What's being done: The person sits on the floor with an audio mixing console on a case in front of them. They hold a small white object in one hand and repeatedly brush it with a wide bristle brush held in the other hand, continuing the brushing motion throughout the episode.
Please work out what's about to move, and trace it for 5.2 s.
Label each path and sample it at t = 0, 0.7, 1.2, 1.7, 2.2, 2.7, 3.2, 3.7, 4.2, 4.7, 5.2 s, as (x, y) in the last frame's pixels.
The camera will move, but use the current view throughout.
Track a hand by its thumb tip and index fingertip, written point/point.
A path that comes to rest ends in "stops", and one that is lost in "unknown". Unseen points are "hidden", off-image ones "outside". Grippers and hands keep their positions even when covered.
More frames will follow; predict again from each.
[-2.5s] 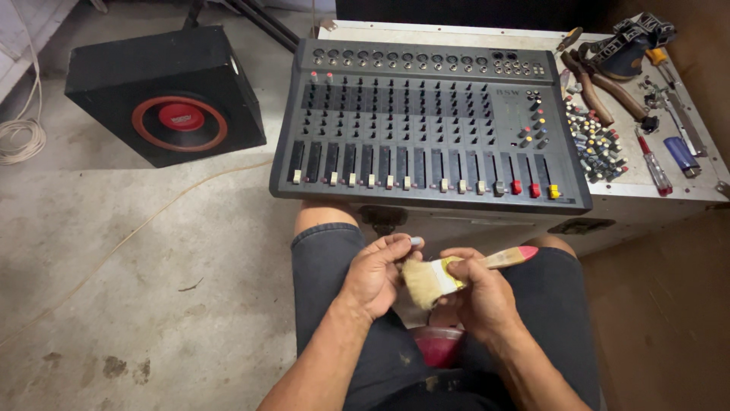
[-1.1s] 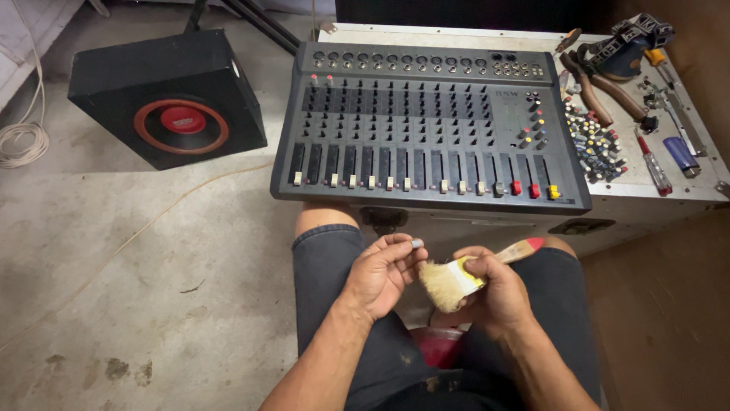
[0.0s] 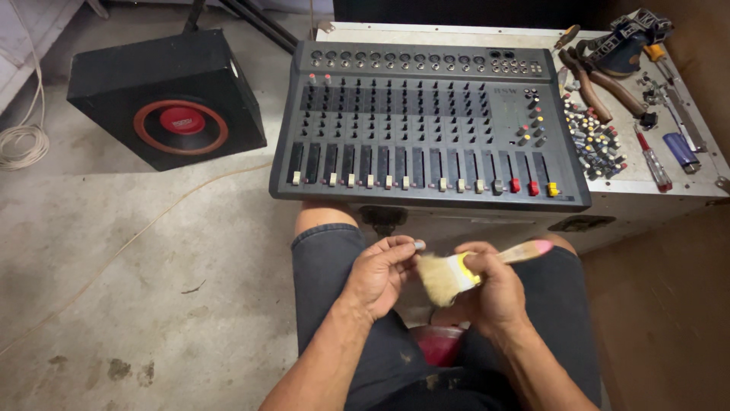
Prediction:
wide bristle brush with wooden handle: (471, 269) (481, 267) (482, 247) (484, 249) (479, 266) (486, 245) (470, 271) (478, 262) (493, 245) (485, 246) (481, 255)
right hand: (471, 260)/(458, 249) (485, 253)/(473, 247) (489, 241)/(482, 227) (492, 243)/(485, 231) (479, 253)/(467, 244) (498, 238)/(486, 224) (468, 261)/(459, 254) (475, 247)/(465, 243) (504, 238)/(490, 227) (494, 239)/(483, 225) (487, 244)/(473, 233)

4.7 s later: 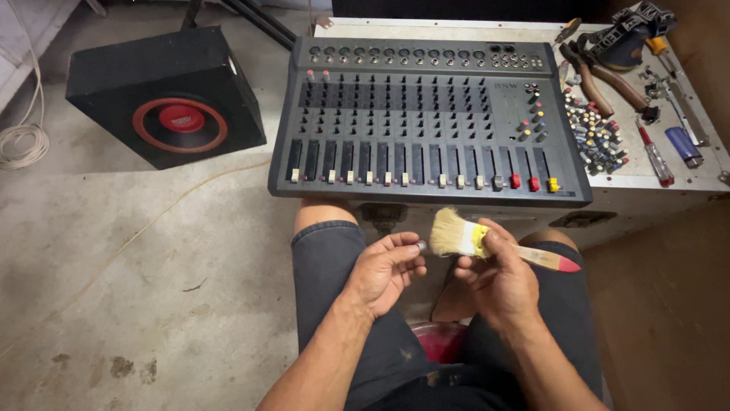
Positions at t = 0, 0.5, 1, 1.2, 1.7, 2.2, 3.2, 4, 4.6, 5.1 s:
wide bristle brush with wooden handle: (485, 242) (481, 251) (473, 260) (484, 256) (484, 256) (490, 247) (480, 265) (475, 265) (489, 249) (469, 269)
right hand: (494, 235)/(483, 221) (487, 240)/(473, 229) (478, 249)/(461, 242) (488, 245)/(473, 238) (488, 245)/(471, 238) (500, 238)/(483, 227) (480, 249)/(464, 245) (478, 252)/(460, 250) (498, 238)/(482, 229) (466, 253)/(450, 249)

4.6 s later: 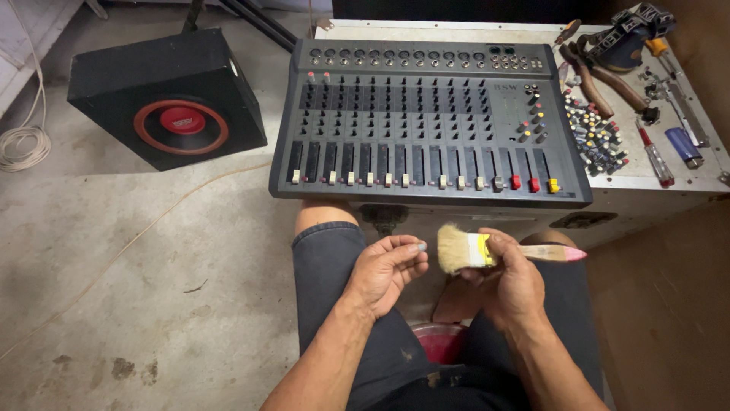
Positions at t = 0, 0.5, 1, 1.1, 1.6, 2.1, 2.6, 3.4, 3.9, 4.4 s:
wide bristle brush with wooden handle: (489, 250) (469, 270) (481, 250) (482, 250) (484, 251) (487, 250) (470, 256) (478, 264) (488, 261) (487, 261)
right hand: (499, 239)/(483, 230) (466, 253)/(450, 250) (490, 239)/(476, 231) (491, 238)/(477, 230) (495, 238)/(479, 231) (499, 239)/(483, 231) (475, 247)/(462, 239) (478, 253)/(466, 249) (490, 246)/(478, 241) (488, 245)/(475, 240)

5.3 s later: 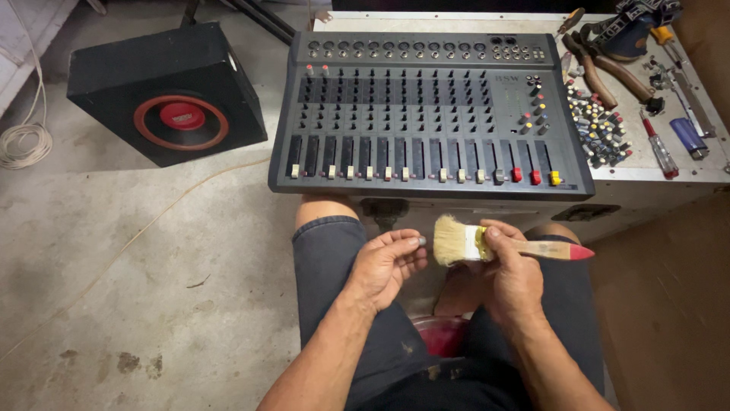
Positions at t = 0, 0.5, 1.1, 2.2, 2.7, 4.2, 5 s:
wide bristle brush with wooden handle: (488, 243) (477, 261) (477, 259) (473, 245) (482, 255) (471, 252) (483, 251)
right hand: (495, 234)/(486, 226) (476, 246)/(464, 244) (476, 244)/(464, 241) (479, 237)/(472, 227) (484, 243)/(472, 236) (473, 241)/(464, 236) (488, 236)/(476, 231)

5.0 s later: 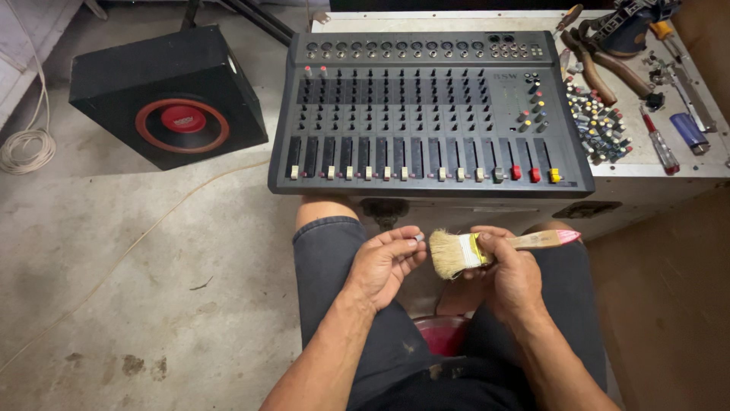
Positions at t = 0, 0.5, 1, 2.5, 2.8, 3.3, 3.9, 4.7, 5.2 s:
wide bristle brush with wooden handle: (482, 249) (480, 241) (482, 243) (479, 247) (473, 246) (477, 239) (477, 242) (613, 313) (661, 326)
small white-grey mixer knob: (419, 237) (418, 240) (418, 236) (419, 237) hidden hidden hidden (499, 339) (489, 342)
left hand: (410, 241)/(415, 232) (412, 241)/(414, 232) (409, 239)/(410, 233) (410, 238)/(414, 233) (409, 238)/(414, 233) (409, 238)/(412, 233) (409, 242)/(415, 236) (490, 340)/(495, 321) (471, 341)/(480, 330)
right hand: (486, 235)/(475, 229) (487, 230)/(475, 219) (487, 233)/(477, 223) (483, 233)/(472, 225) (476, 238)/(467, 229) (484, 235)/(475, 224) (483, 235)/(467, 220) (570, 312)/(570, 279) (608, 325)/(608, 274)

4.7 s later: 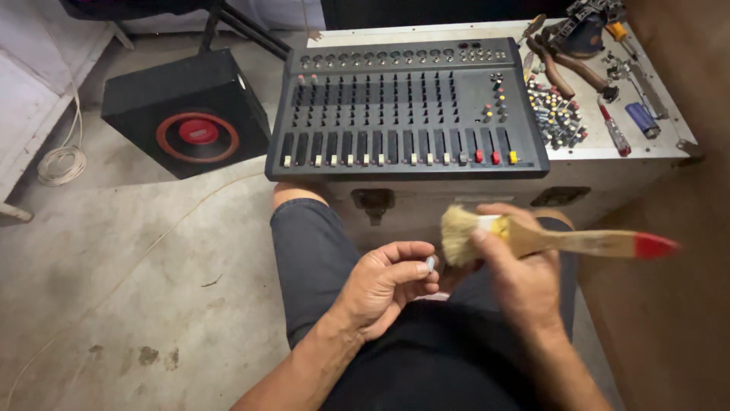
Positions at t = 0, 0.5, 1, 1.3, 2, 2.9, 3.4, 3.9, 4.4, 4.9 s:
wide bristle brush with wooden handle: (513, 235) (530, 230) (488, 250) (521, 253) (529, 247) (533, 250) (542, 262) (514, 254) (508, 251) (507, 250)
small white-grey mixer knob: (430, 264) (418, 261) (426, 266) (431, 269) (430, 256) (431, 245) (445, 250) (437, 250) (428, 254) (424, 243)
left hand: (423, 264)/(428, 250) (404, 260)/(412, 252) (396, 265)/(401, 253) (417, 265)/(424, 261) (422, 257)/(425, 250) (425, 247)/(430, 234) (435, 253)/(441, 243) (425, 253)/(431, 243) (419, 255)/(425, 244) (417, 246)/(419, 238)
right hand: (480, 236)/(484, 214) (493, 231)/(498, 198) (459, 264)/(451, 225) (494, 257)/(487, 221) (499, 251)/(502, 216) (502, 252)/(504, 216) (519, 265)/(515, 222) (488, 260)/(495, 231) (481, 249)/(489, 226) (485, 253)/(488, 223)

